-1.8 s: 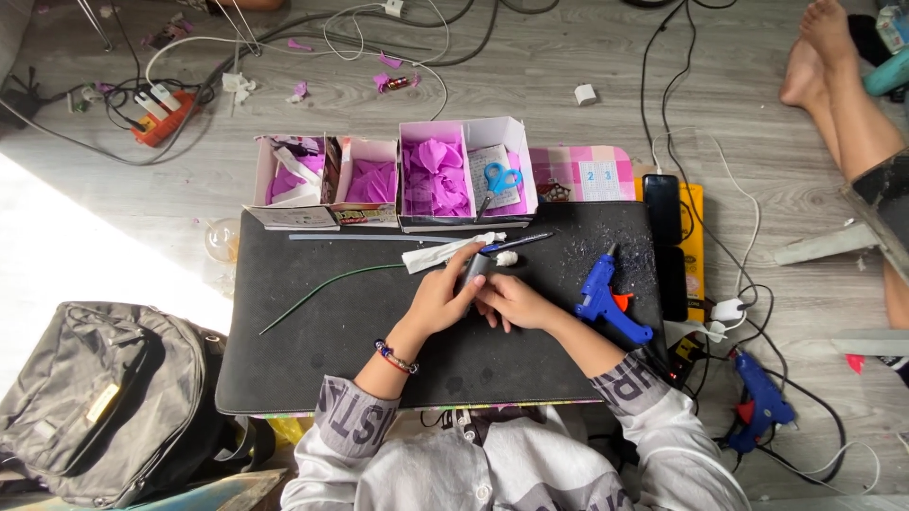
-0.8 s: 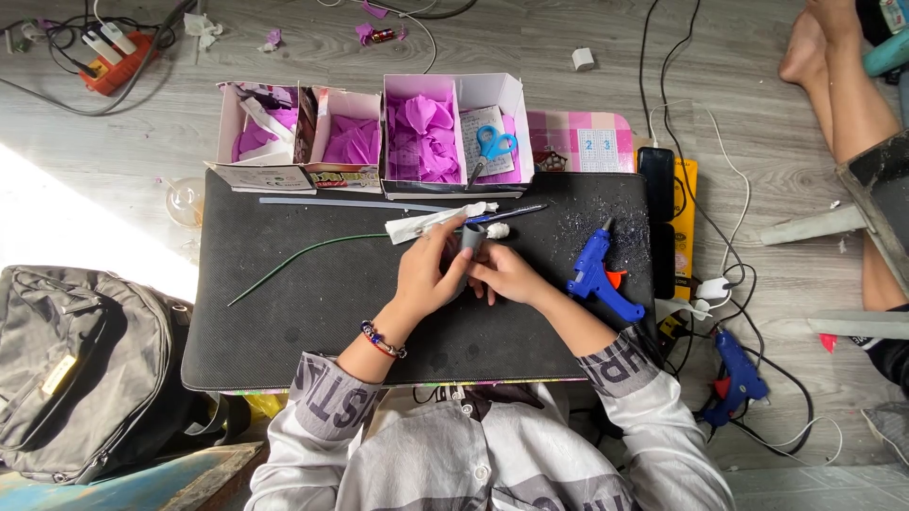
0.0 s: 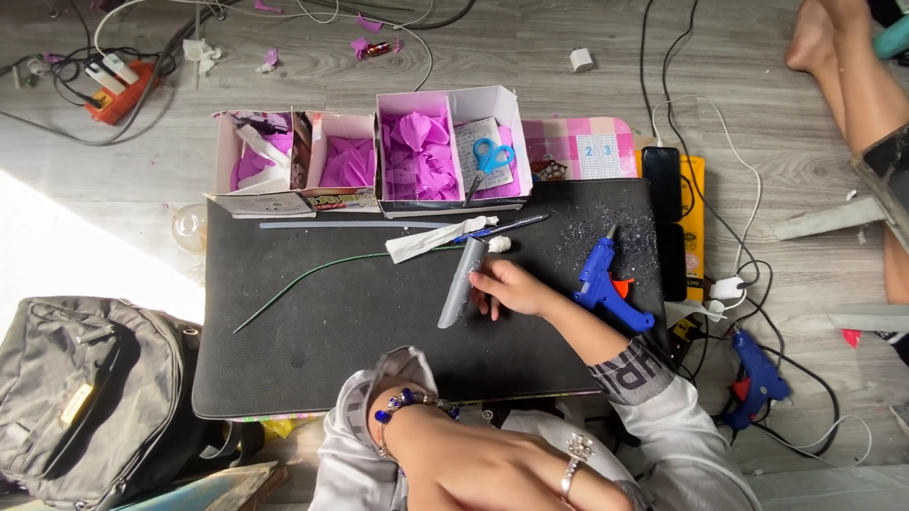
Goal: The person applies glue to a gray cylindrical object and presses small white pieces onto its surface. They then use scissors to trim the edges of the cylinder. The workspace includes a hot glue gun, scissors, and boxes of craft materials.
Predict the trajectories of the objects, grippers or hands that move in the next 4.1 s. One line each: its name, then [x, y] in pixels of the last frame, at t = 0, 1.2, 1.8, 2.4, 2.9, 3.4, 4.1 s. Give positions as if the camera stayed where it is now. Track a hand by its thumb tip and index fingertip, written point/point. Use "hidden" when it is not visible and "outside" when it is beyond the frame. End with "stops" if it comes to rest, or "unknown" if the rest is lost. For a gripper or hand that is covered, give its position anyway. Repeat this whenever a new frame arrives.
gray plastic tube: [462, 282] [462, 276] [462, 281] [462, 283] [461, 284] [459, 245] [492, 256]
left hand: outside outside/[736, 501] outside outside outside [516, 319]/[500, 313] [448, 274]/[442, 274]
right hand: [469, 273]/[469, 288] [472, 269]/[467, 281] [470, 276]/[466, 283] [470, 278]/[466, 286] [467, 278]/[464, 286] [461, 263]/[465, 279] [498, 243]/[505, 262]

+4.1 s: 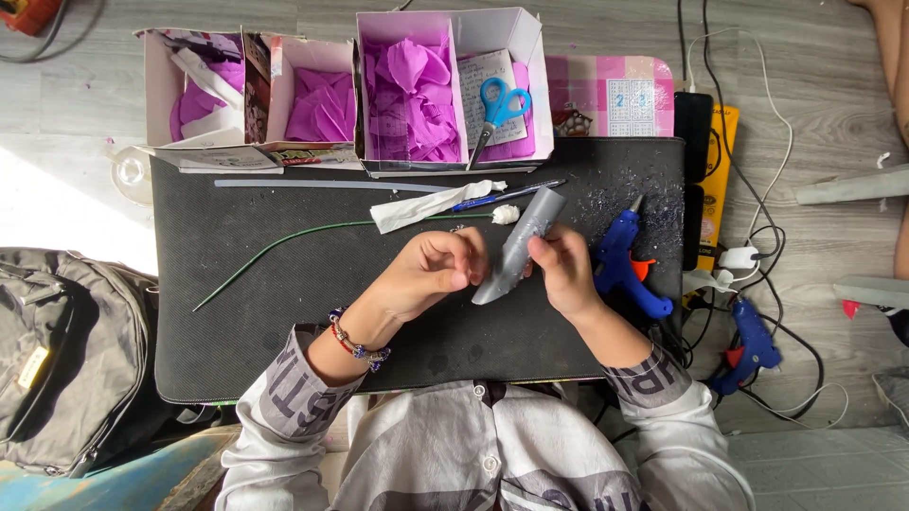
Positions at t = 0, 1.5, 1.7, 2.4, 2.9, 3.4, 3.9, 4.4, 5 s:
gray plastic tube: [518, 247] [504, 257] [500, 253] [502, 261] [501, 256] [503, 266] [500, 268] [507, 288] [513, 289]
left hand: [472, 281]/[463, 277] [503, 268]/[506, 235] [496, 266]/[512, 234] [493, 281]/[514, 229] [482, 272]/[512, 232] [488, 277]/[525, 239] [487, 279]/[525, 250] [509, 307]/[542, 276] [515, 309]/[547, 292]
right hand: [527, 234]/[532, 253] [523, 239]/[529, 273] [526, 242]/[524, 267] [522, 258]/[518, 200] [516, 263]/[525, 218] [519, 262]/[520, 215] [517, 265]/[515, 214] [521, 272]/[498, 224] [525, 275]/[505, 234]

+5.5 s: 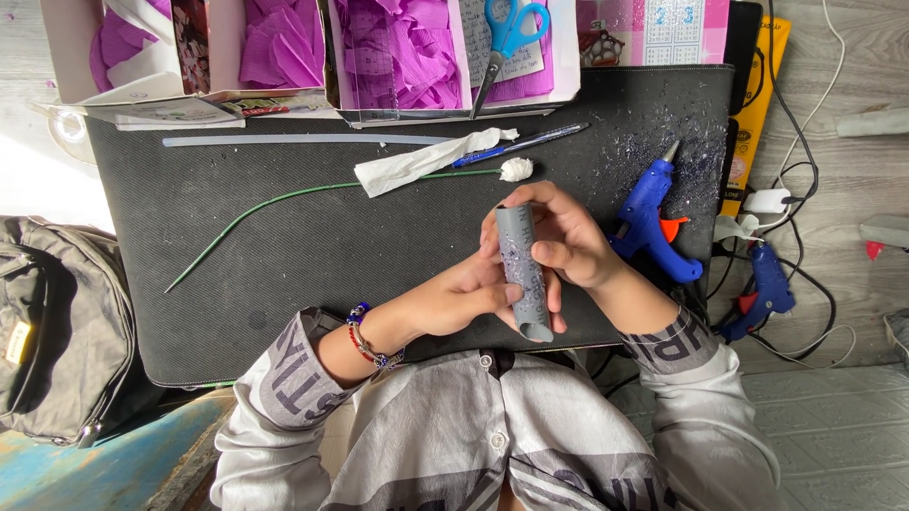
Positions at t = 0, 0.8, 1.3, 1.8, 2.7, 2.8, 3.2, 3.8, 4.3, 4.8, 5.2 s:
gray plastic tube: [523, 271] [499, 214] [494, 212] [479, 212] [500, 212] [501, 213] [507, 222] [499, 208] stops
left hand: [524, 293]/[563, 256] [487, 258]/[496, 184] [481, 229]/[493, 181] [460, 212]/[491, 185] [479, 228]/[494, 188] [482, 231]/[494, 191] [491, 227]/[503, 190] [482, 211]/[493, 174] [482, 204]/[495, 176] [466, 183]/[492, 175] [466, 184]/[495, 177]
right hand: [535, 250]/[507, 201] [500, 249]/[511, 211] [496, 244]/[501, 224] [510, 239]/[513, 238] [490, 249]/[514, 256] [491, 250]/[515, 259] [504, 245]/[513, 257] [488, 249]/[500, 231] [490, 248]/[495, 226] [479, 242]/[479, 200] [492, 232]/[491, 196]

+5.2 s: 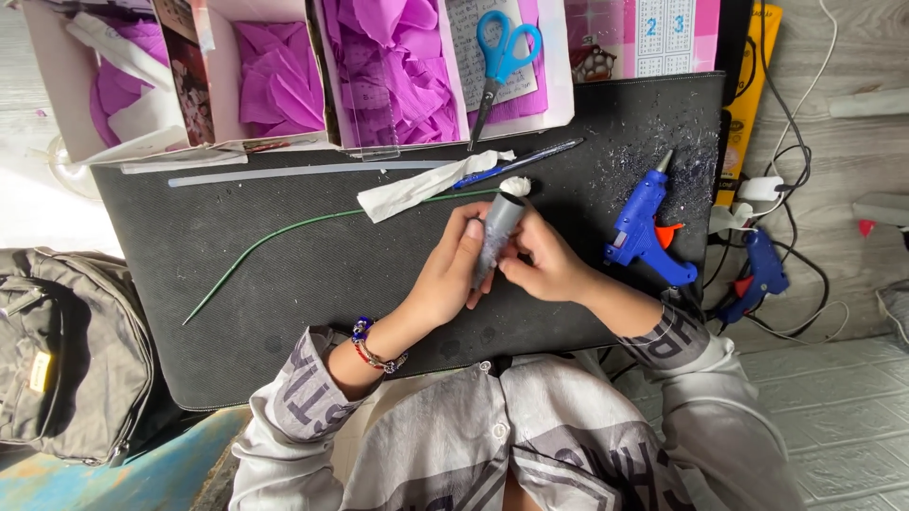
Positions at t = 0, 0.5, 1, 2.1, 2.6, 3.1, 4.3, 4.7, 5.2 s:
gray plastic tube: [497, 237] [483, 227] [484, 236] [468, 264] [474, 255] [485, 254] [503, 267] [499, 271] [496, 248]
left hand: [470, 222]/[498, 208] [485, 248]/[487, 213] [489, 252]/[487, 219] [461, 281]/[476, 242] [467, 265]/[485, 236] [488, 270]/[495, 242] [493, 263]/[491, 226] [488, 253]/[498, 223] [505, 275]/[515, 237]
right hand: [496, 259]/[493, 224] [494, 253]/[497, 270] [500, 258]/[504, 264] [553, 253]/[553, 260] [518, 326]/[517, 335] [761, 265]/[749, 318] [508, 291]/[518, 269] [508, 296]/[511, 277] [508, 296]/[523, 245]

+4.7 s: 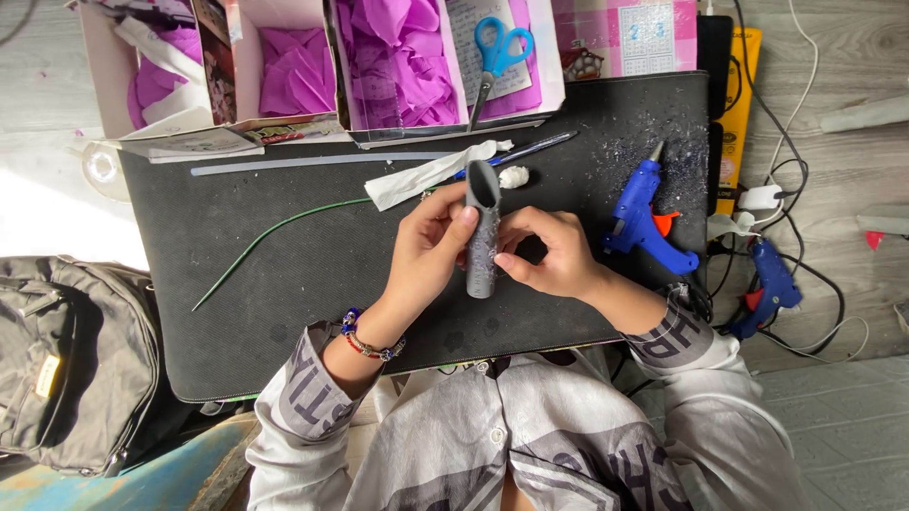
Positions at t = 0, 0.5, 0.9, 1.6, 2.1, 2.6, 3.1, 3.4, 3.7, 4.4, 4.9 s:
gray plastic tube: [483, 230] [478, 205] [483, 204] [482, 206] [446, 211] [451, 204] [451, 215] [427, 206] [437, 206] [449, 233] [444, 207]
blue-handled scissors: [493, 65] [493, 65] [493, 65] [493, 65] [493, 65] [504, 59] [528, 163] [540, 216] [572, 246] [516, 235] [510, 242]
left hand: [471, 210]/[481, 184] [486, 224]/[494, 188] [491, 238]/[488, 193] [372, 181]/[314, 127] [453, 203]/[457, 189] [437, 196]/[465, 171] [420, 203]/[466, 187] [404, 201]/[452, 170] [420, 200]/[429, 159] [468, 243]/[439, 205] [446, 229]/[406, 176]
right hand: [492, 254]/[495, 239] [492, 255]/[505, 207] [516, 237]/[500, 216] [511, 242]/[507, 204] [568, 216]/[548, 201] [526, 89]/[502, 60] [558, 185]/[551, 174] [532, 225]/[534, 196] [578, 263]/[578, 234] [502, 277]/[541, 232] [512, 278]/[538, 229]

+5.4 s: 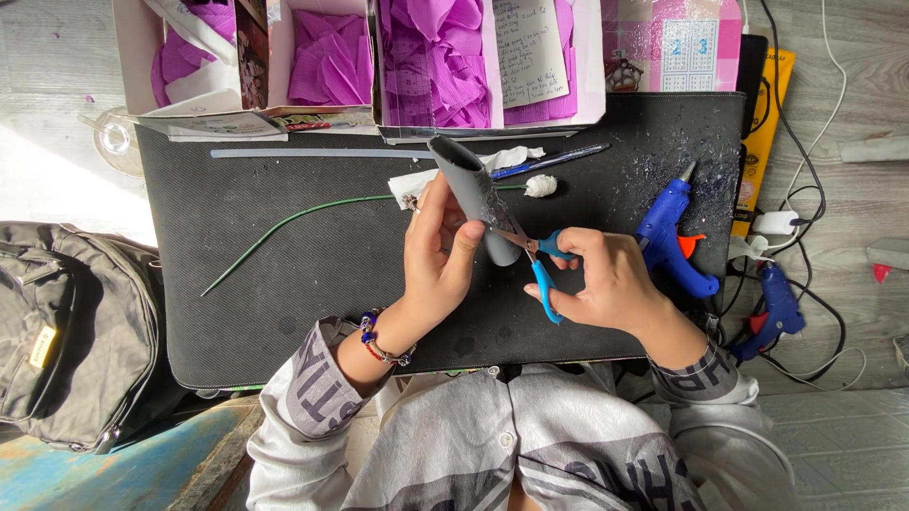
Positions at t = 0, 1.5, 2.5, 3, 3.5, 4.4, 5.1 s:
gray plastic tube: [477, 203] [488, 211] [485, 196] [476, 186] [504, 205] [495, 202] [479, 196]
left hand: [478, 218]/[446, 156] [484, 233]/[459, 172] [480, 215]/[453, 158] [488, 226]/[442, 153] [525, 264]/[475, 162] [514, 255]/[461, 164] [501, 245]/[450, 167]
right hand: [536, 283]/[561, 251] [541, 308]/[555, 240] [545, 283]/[564, 244] [537, 286]/[555, 238] [530, 308]/[550, 206] [521, 296]/[536, 234] [517, 282]/[536, 255]

